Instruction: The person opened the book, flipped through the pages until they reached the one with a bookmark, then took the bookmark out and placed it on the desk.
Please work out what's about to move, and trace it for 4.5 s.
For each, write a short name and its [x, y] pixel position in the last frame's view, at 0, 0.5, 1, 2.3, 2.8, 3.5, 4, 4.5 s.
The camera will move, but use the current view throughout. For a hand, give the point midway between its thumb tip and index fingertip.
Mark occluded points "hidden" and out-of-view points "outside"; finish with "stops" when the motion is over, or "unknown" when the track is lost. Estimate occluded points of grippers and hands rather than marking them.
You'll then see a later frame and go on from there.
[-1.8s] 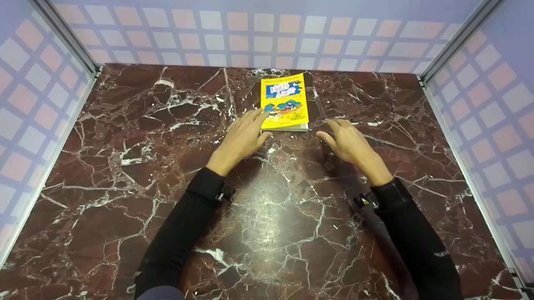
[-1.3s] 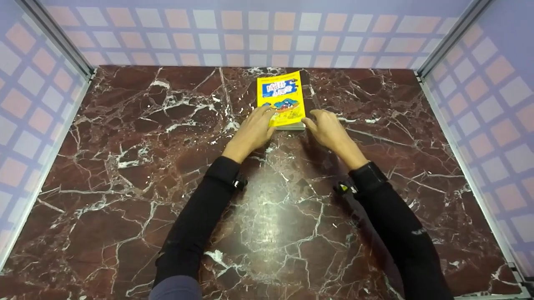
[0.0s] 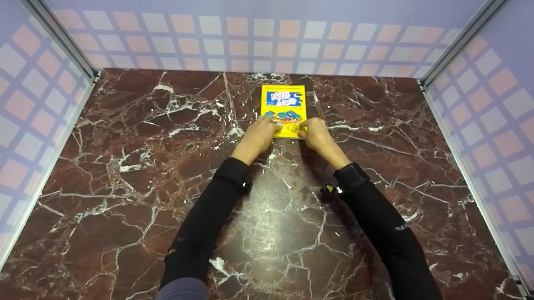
yellow paperback book: [283, 111] [284, 119] [285, 131] [284, 160] stops
left hand: [276, 128] [272, 137] [274, 148] [271, 181] [270, 188] [275, 190] [284, 177] [286, 158]
right hand: [297, 128] [297, 138] [299, 149] [303, 183] [304, 192] [303, 184] [304, 169] [294, 150]

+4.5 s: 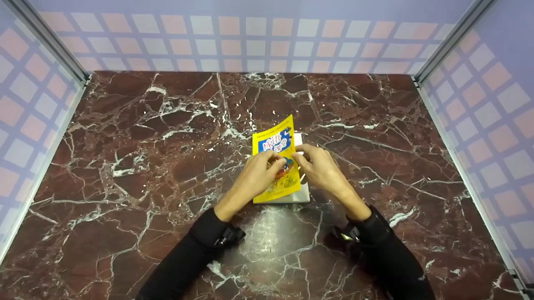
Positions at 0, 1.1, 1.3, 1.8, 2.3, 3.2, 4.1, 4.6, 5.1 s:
yellow paperback book: [279, 164] [274, 163] [269, 163] [263, 165] [260, 166] stops
left hand: [281, 159] [252, 143] [242, 145] [225, 151] [214, 148] [220, 153] [238, 150] stops
right hand: [288, 150] [262, 167] [266, 167] [284, 154] [295, 161] [291, 164] [276, 171] [280, 146] [283, 144]

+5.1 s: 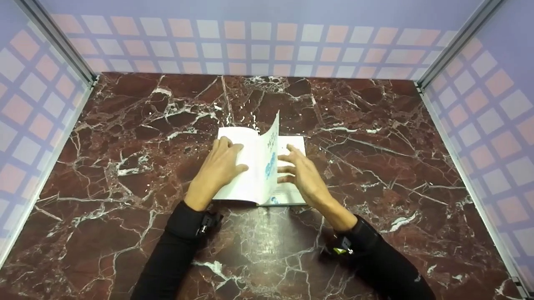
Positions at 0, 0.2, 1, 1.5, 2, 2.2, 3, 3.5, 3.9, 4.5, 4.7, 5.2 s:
left hand: [241, 153] [240, 154] [228, 134] [227, 134] [253, 158] [252, 164] [244, 173] [244, 181] stops
right hand: [286, 146] [275, 155] [252, 180] [252, 185] [252, 187] [253, 187] [274, 167] [286, 164] [287, 165] [281, 166] [280, 162] [302, 138]

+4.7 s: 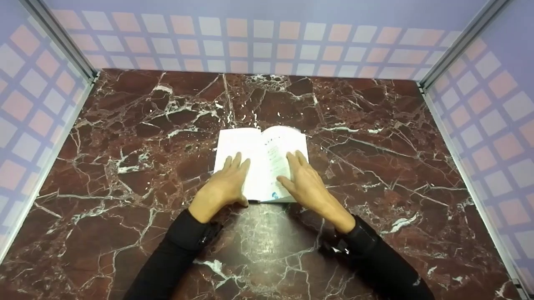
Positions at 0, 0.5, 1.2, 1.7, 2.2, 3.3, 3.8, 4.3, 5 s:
right hand: [281, 161] [304, 137] [278, 154] [262, 166] [255, 177] [260, 181] [261, 181] [276, 166] [288, 168]

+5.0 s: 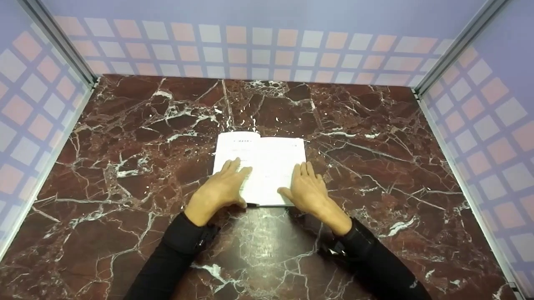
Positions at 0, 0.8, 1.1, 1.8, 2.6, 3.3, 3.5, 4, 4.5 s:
left hand: [245, 183] [245, 184] [245, 183] [245, 184] [246, 184] [246, 184] [246, 182] [240, 173] [225, 154]
right hand: [286, 172] [281, 172] [277, 167] [299, 146] [281, 154] [260, 172] [257, 178] [257, 186] [261, 186]

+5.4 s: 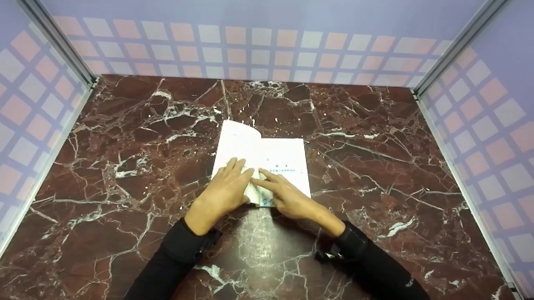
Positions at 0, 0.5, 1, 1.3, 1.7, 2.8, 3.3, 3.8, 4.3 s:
right hand: [260, 185] [271, 169] [290, 164] [285, 174] [282, 176] [288, 152] [295, 144] [272, 161] [264, 167]

